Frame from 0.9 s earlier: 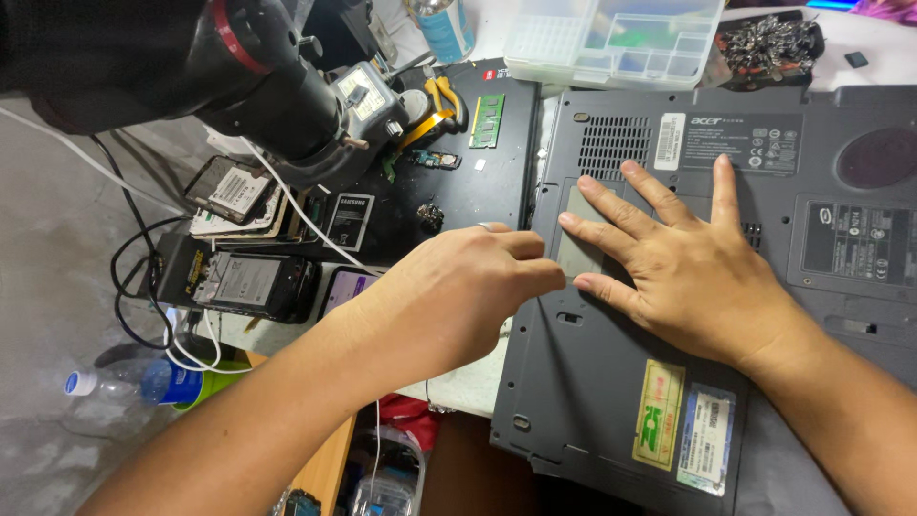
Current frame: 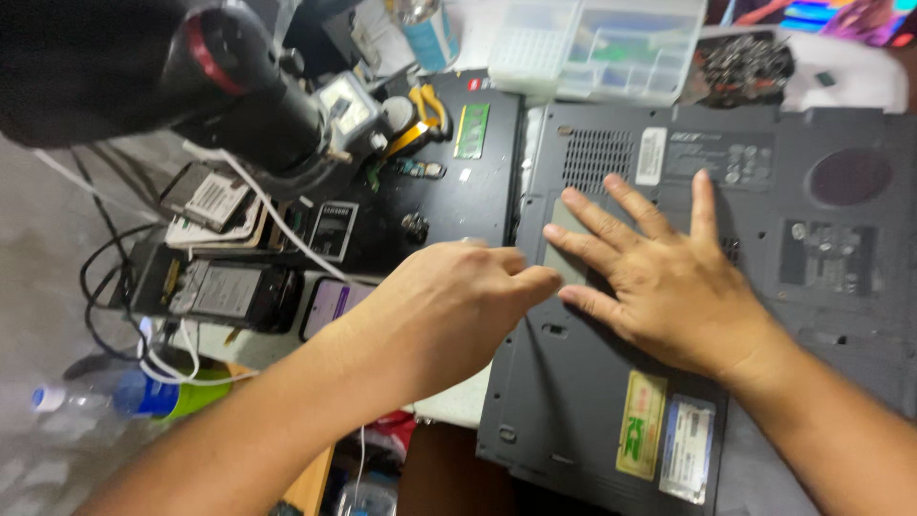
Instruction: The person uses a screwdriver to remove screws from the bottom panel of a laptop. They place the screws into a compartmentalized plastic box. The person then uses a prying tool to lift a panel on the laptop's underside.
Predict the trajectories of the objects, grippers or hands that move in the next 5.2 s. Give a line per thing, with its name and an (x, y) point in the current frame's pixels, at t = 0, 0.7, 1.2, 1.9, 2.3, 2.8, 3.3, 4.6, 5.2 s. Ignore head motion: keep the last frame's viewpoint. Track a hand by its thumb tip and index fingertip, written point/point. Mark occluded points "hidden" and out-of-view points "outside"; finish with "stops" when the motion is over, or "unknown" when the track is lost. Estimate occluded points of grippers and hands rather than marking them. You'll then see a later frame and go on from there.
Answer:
silver precision screwdriver with red cap: hidden hidden hidden (589, 258) (592, 263) (596, 267) (600, 269) (577, 255) (409, 428)
left hand: (509, 307)/(527, 293) (510, 317)/(517, 310) (498, 330)/(504, 317) (563, 282)/(566, 260) (571, 285)/(574, 262) (576, 287)/(580, 264) (581, 288)/(584, 265) (553, 275)/(552, 254) (407, 445)/(404, 413)
right hand: (565, 300)/(552, 228) (566, 302)/(554, 231) (566, 300)/(554, 229) (679, 90)/(678, 73) (692, 87)/(682, 90) (685, 87)/(682, 89) (685, 84)/(674, 87) (861, 66)/(866, 74) (574, 429)/(566, 415)

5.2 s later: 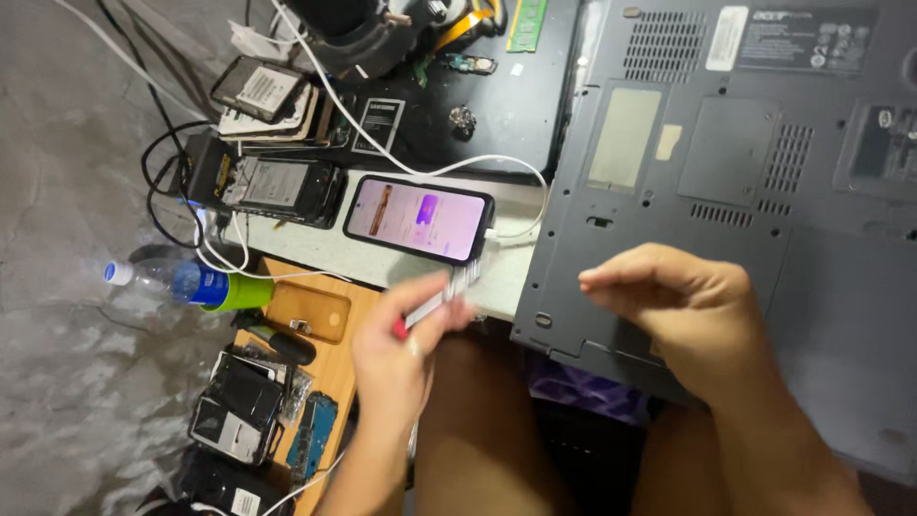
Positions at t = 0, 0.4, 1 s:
silver precision screwdriver with red cap: (447, 294) (469, 340) hidden
left hand: (445, 308)/(443, 281) (449, 359)/(453, 344) (516, 311)/(527, 294)
right hand: (608, 297)/(602, 281) (592, 308)/(587, 294) (604, 295)/(599, 279)

